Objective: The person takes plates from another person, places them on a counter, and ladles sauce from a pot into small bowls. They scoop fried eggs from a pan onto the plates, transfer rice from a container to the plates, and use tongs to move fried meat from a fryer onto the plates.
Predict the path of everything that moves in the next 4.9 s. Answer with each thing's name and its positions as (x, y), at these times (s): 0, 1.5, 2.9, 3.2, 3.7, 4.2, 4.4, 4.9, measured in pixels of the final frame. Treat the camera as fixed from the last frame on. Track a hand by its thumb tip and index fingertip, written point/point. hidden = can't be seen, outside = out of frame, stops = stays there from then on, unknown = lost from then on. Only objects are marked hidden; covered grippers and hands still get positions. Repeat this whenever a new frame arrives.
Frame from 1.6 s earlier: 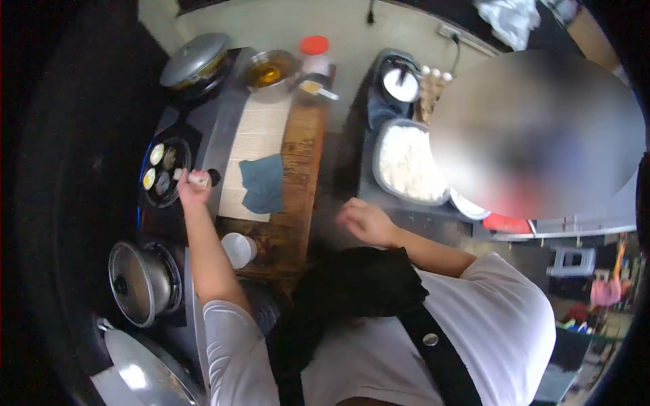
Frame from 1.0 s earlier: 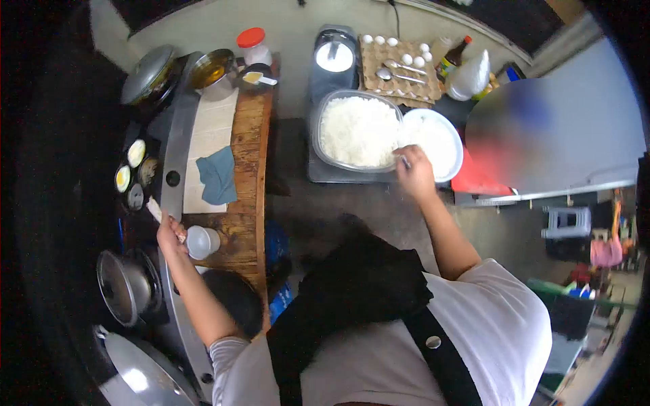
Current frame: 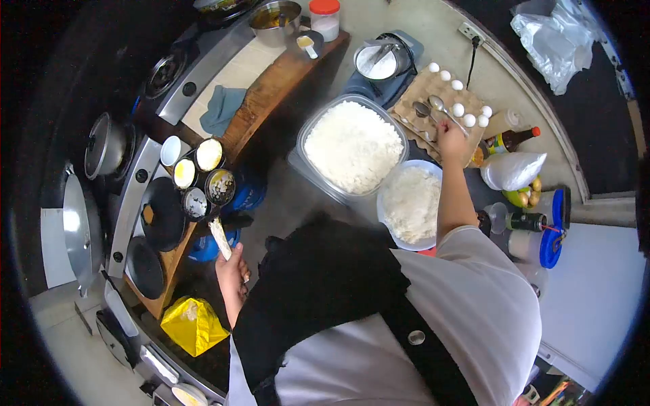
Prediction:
four-cup egg frying pan with pale handle: (203, 181) (196, 186) stops
metal spoon: (429, 116) (205, 149) (183, 153) (187, 154) (189, 147) (188, 125) (206, 106) (222, 110)
white fried egg with covered yolk: (209, 154) (204, 162) (197, 162) (199, 163) (194, 162) (185, 141) (200, 117) (216, 118)
fried egg with yellow yolk: (184, 174) (176, 179) (178, 184) (177, 185) (173, 187) stops
left hand: (239, 241)/(235, 251) (232, 238)/(236, 244) (237, 241)/(239, 248) (239, 240)/(242, 245) (239, 236)/(242, 238) stops
right hand: (438, 123)/(443, 124) (225, 150)/(213, 145) (179, 139)/(180, 141) (181, 145)/(182, 149) (187, 138)/(186, 143) (190, 117)/(187, 121) (207, 98)/(205, 99) (224, 102)/(224, 103)

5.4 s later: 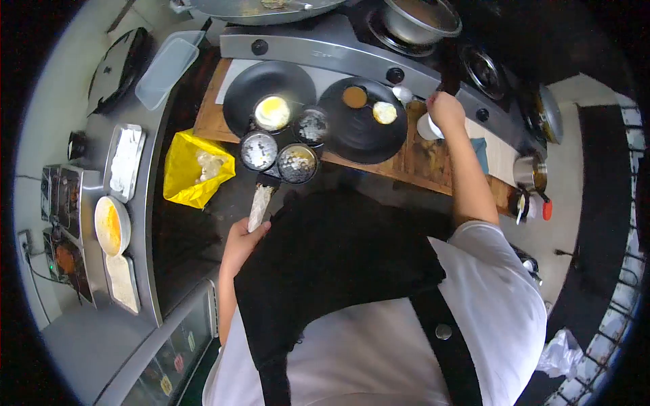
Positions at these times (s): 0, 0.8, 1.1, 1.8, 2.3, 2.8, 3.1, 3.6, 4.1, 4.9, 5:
metal spoon: (412, 97) (280, 103) (280, 97) (268, 95) (273, 106) (283, 82) (275, 92) (280, 92) (274, 97) (292, 105) (292, 107)
left hand: (267, 221)/(263, 230) (266, 222)/(267, 226) (263, 221)/(261, 225) (268, 221)/(262, 226) (263, 219)/(259, 223) (267, 218)/(262, 221) (269, 218)/(264, 224) (265, 218)/(262, 220) (261, 219)/(257, 218) (271, 216)/(265, 223) (271, 216)/(267, 223)
right hand: (430, 100)/(431, 101) (309, 113)/(294, 104) (308, 91)/(290, 89) (292, 82)/(276, 85) (291, 83)/(276, 94) (298, 67)/(286, 69) (308, 84)/(293, 82) (305, 78)/(289, 81) (280, 81)/(275, 87) (305, 97)/(300, 98) (305, 99)/(300, 100)

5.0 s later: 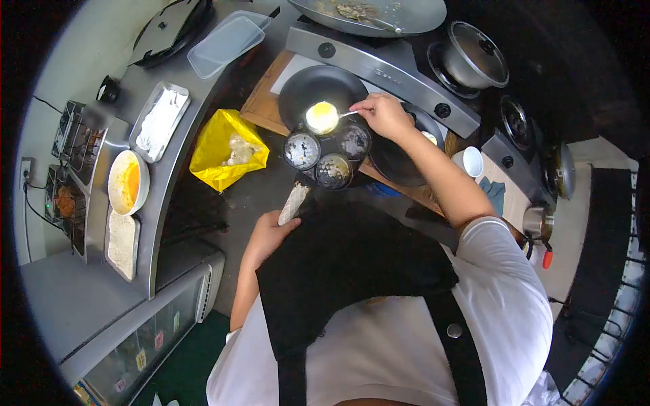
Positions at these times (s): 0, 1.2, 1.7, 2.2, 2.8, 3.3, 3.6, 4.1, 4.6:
four-cup egg frying pan with pale handle: (328, 147) (319, 146) (332, 158) (283, 172) (383, 124) (420, 116) (399, 123) stops
metal spoon: (345, 115) (368, 94) (419, 188) (319, 368) (310, 356) (328, 362) (326, 390) hidden hidden
fried egg with yellow yolk: (322, 118) (208, 122) stops
left hand: (297, 219)/(291, 224) (298, 212)/(292, 218) (276, 208)/(264, 211) (280, 188)/(270, 189) (385, 136)/(380, 138) (402, 132)/(399, 137) (360, 152)/(364, 143) (261, 221)/(262, 219) (208, 229)/(207, 227)
right hand: (360, 110)/(355, 109) (383, 94)/(386, 94) (418, 202)/(418, 193) (309, 372)/(319, 366) (293, 352)/(302, 350) (303, 365)/(309, 365) (315, 391)/(319, 392) (324, 399)/(326, 403) (321, 341)/(325, 344)

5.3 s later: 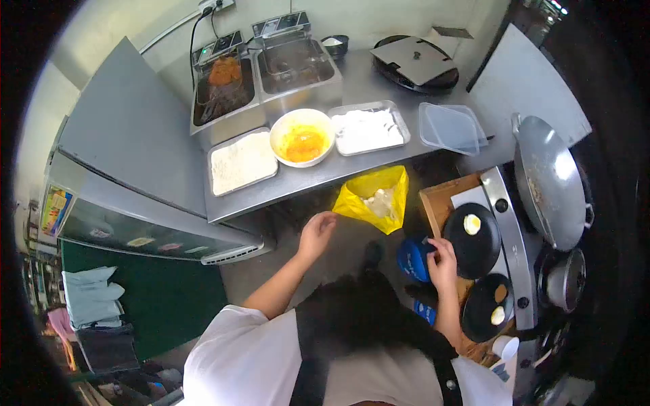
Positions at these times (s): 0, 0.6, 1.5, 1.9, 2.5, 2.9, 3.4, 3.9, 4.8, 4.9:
fried egg with yellow yolk: (472, 224) (472, 224) (472, 224) (472, 224) (472, 224) (472, 224) (472, 224) (522, 214) (530, 212) (530, 212)
metal tongs: hidden (301, 58) (225, 48) (223, 55) (236, 23) (567, 47) (570, 282) (564, 259) (566, 347) (556, 352)
breaded fried meat cutlet: (224, 71) (224, 71) (224, 71) (229, 77) (217, 37) (488, 19) (556, 255) (538, 244) (556, 327) (547, 333)
round black plate: (471, 241) (471, 241) (471, 241) (471, 241) (471, 241) (471, 241) (471, 241) (520, 233) (526, 231) (526, 231)
left hand: (333, 220)/(334, 213) (292, 185)/(294, 181) (217, 141)/(220, 139) (213, 148)/(217, 147) (233, 144)/(238, 145) (389, 167)/(395, 172) (513, 231)/(508, 224) (512, 223)/(514, 214) (539, 223)/(538, 221) (546, 253)/(545, 252)
right hand: (433, 252)/(433, 238) (321, 56)/(317, 44) (242, 46)/(238, 35) (237, 51)/(230, 43) (251, 24)/(254, 15) (568, 57)/(570, 53) (565, 303)/(564, 302) (569, 277)/(566, 278) (560, 366)/(558, 363) (550, 368)/(546, 368)

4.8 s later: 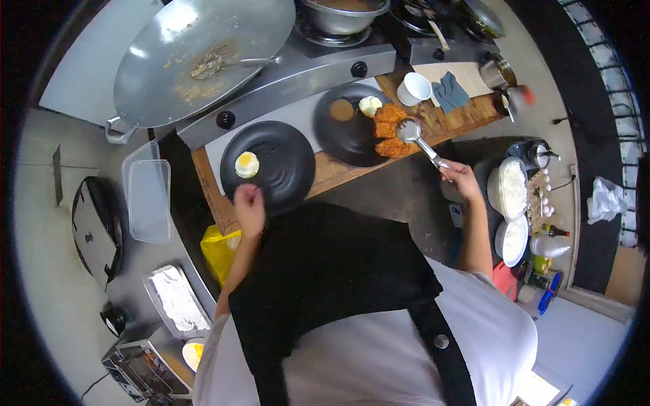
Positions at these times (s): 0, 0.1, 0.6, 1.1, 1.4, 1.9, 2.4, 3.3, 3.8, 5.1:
metal tongs: (422, 145) (421, 153) (399, 152) (402, 149) (409, 144) (423, 143) (408, 144) (401, 104) (403, 132) (406, 121)
breaded fried meat cutlet: (391, 131) (393, 137) (372, 136) (375, 137) (380, 140) (362, 131) (371, 131) (380, 133) (383, 133) (379, 140)
left hand: (260, 187)/(257, 187) (295, 174)/(294, 172) (344, 156)/(346, 162) (341, 156)/(333, 157) (342, 155)/(335, 157) (342, 156)/(336, 158) (343, 155)/(336, 158) (341, 159)/(339, 164) (337, 151)/(330, 151) (335, 158)/(338, 162)
right hand: (441, 166)/(437, 159) (436, 174)/(433, 169) (409, 167)/(410, 166) (413, 163)/(421, 174) (419, 153)/(432, 167) (433, 151)/(445, 153) (425, 158)/(428, 157) (422, 113)/(422, 112) (428, 143)/(427, 145) (424, 127)/(415, 116)

